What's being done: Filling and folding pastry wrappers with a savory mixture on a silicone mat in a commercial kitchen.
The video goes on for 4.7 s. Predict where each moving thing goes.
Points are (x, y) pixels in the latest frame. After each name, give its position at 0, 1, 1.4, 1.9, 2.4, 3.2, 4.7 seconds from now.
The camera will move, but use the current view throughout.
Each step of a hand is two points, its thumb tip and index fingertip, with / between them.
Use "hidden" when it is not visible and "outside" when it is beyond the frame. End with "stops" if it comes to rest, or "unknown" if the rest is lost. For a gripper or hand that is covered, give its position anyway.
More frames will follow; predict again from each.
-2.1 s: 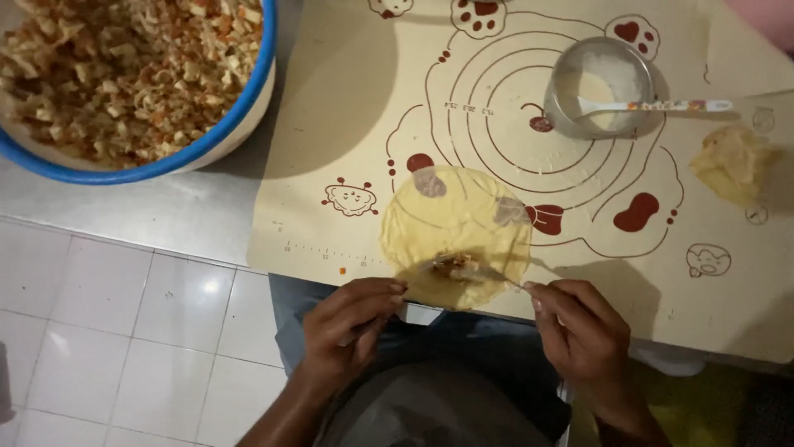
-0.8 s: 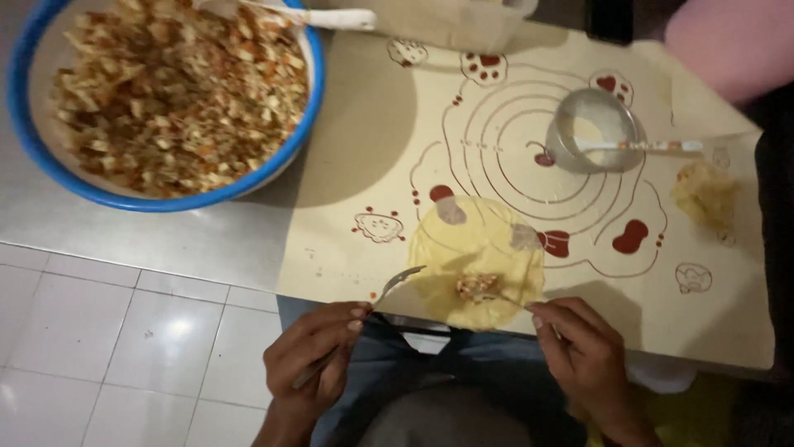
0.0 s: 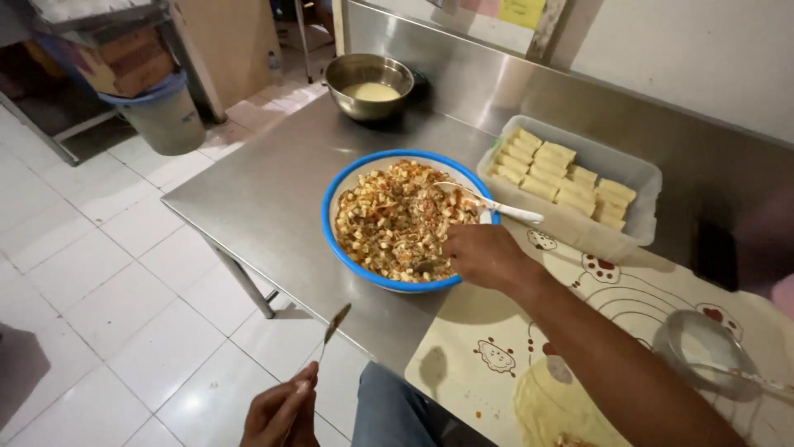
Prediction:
round yellow pastry wrapper: (558, 407) (558, 407) (558, 407) (558, 407) (558, 407) (558, 407) (554, 442)
metal spoon: (326, 339) (453, 336) (558, 442) outside outside (582, 443) (414, 267)
metal spoon: hidden (521, 286) (632, 431) (636, 427) (652, 408) (645, 370) hidden
left hand: (309, 406)/(311, 385) (437, 381)/(436, 376) outside outside outside outside (599, 437)/outside
right hand: (463, 258)/(458, 267) (556, 282)/(547, 285) (653, 424)/(664, 441) (672, 425)/(713, 442) (699, 407)/(689, 412) (695, 381)/(680, 371) outside

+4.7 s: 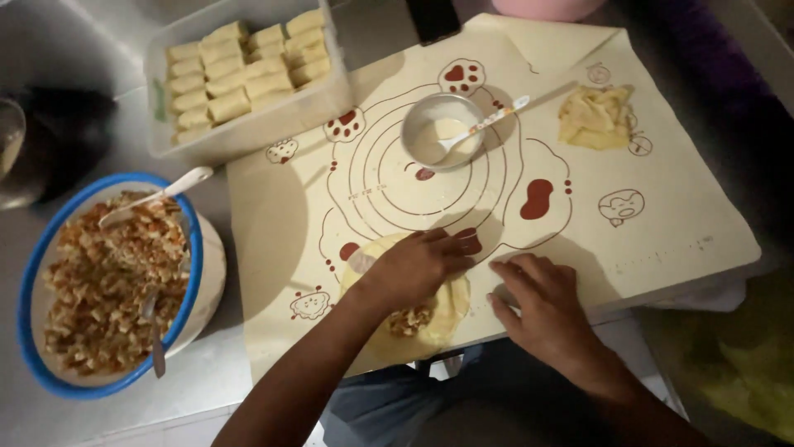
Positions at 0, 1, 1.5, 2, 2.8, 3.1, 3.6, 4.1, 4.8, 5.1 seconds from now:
round yellow pastry wrapper: (409, 310) (402, 320) (397, 301) (383, 299) (371, 298) (387, 297) (417, 316) (408, 311) (396, 296) (401, 292)
left hand: (431, 278)/(476, 258) (413, 265)/(439, 252) (382, 288)/(390, 282) (335, 306)/(325, 327) (345, 307)/(337, 293) (367, 283)/(359, 264) (386, 279)/(394, 264) (392, 248)/(397, 237) (361, 301)/(369, 289) (361, 309)/(369, 292)
right hand: (494, 299)/(491, 266) (435, 328)/(446, 331) (416, 343)/(424, 337) (379, 370)/(381, 368) (406, 362)/(388, 356) (423, 359)/(407, 341) (433, 363)/(419, 348) (474, 358)/(459, 343) (436, 275)/(398, 279) (431, 261)/(393, 256)

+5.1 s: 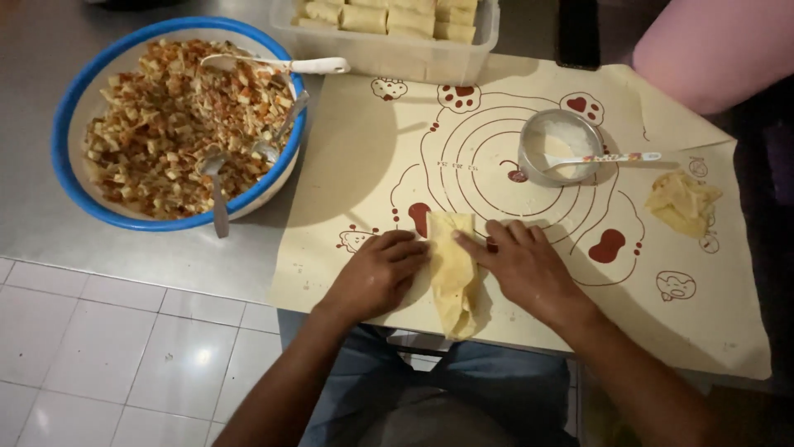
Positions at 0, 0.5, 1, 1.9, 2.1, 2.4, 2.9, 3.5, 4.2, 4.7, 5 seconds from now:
white spoon with patterned handle: (600, 159) (600, 159) (600, 159) (600, 159) (600, 159) (583, 162) (558, 167) (611, 155) stops
left hand: (414, 272)/(430, 259) (422, 261)/(436, 246) (431, 294)/(443, 255) (448, 254)/(448, 214) (457, 249)/(451, 212) (407, 245)/(407, 201) (341, 246)/(335, 212) (337, 243)/(329, 213) (339, 241)/(331, 213) (339, 241)/(328, 211) (327, 251)/(318, 226)
right hand: (491, 259)/(457, 238) (503, 240)/(478, 234) (499, 257)/(470, 251) (537, 197)/(511, 179) (589, 159)/(549, 147) (553, 170)/(546, 175) (570, 166)/(548, 172) (551, 234)/(482, 212) (527, 209)/(456, 198) (498, 196)/(418, 205) (487, 186)/(419, 191)

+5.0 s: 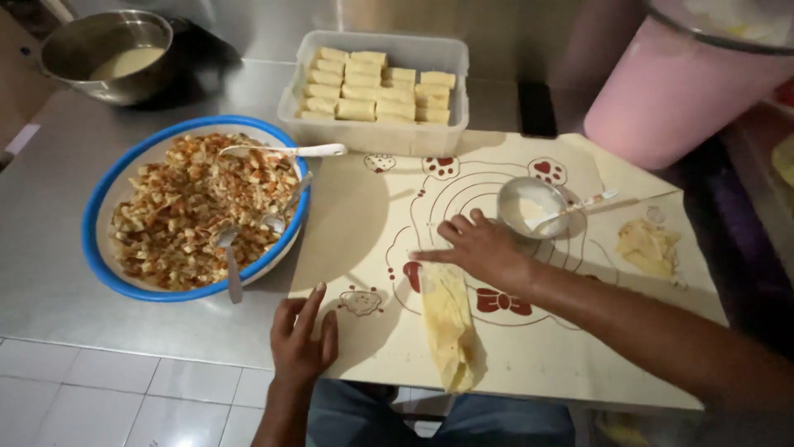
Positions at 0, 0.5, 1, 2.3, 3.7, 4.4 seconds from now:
round yellow pastry wrapper: (448, 325) (450, 327) (448, 321) (445, 301) (447, 289) (444, 288)
left hand: (328, 310)/(320, 287) (436, 391)/(441, 371) (451, 381)/(452, 378) (449, 342)/(450, 337) (450, 318)/(448, 303) (442, 321)/(447, 303)
right hand: (470, 243)/(409, 251) (488, 386)/(479, 369) (463, 382)/(459, 373) (460, 346)/(452, 339) (457, 325)/(454, 303) (450, 320)/(444, 299)

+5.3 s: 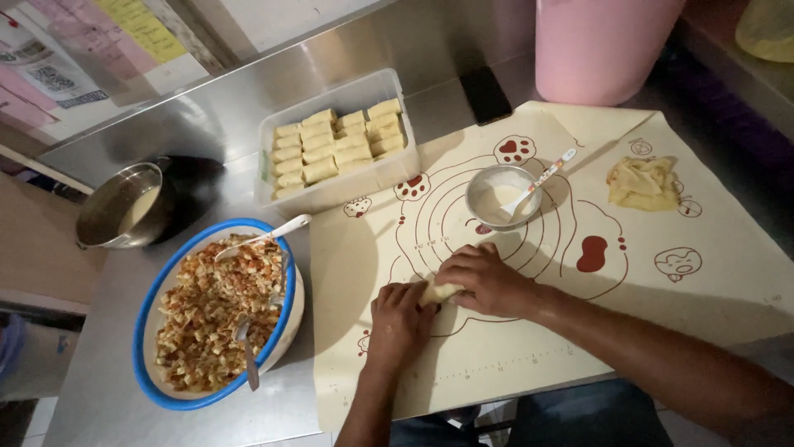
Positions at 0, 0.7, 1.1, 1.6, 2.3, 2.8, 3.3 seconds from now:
round yellow pastry wrapper: (438, 291) (441, 281) (437, 285) (426, 283) (405, 245) (339, 105) (347, 115)
left hand: (431, 307)/(426, 283) (426, 310)/(431, 294) (429, 303)/(424, 291) (365, 226)/(354, 205) (358, 231)/(356, 211) stops
right hand: (454, 302)/(439, 286) (485, 263)/(460, 258) (459, 274)/(446, 271) (439, 282)/(427, 278) (399, 238)/(405, 255) (333, 122)/(337, 114) (351, 123)/(343, 116)

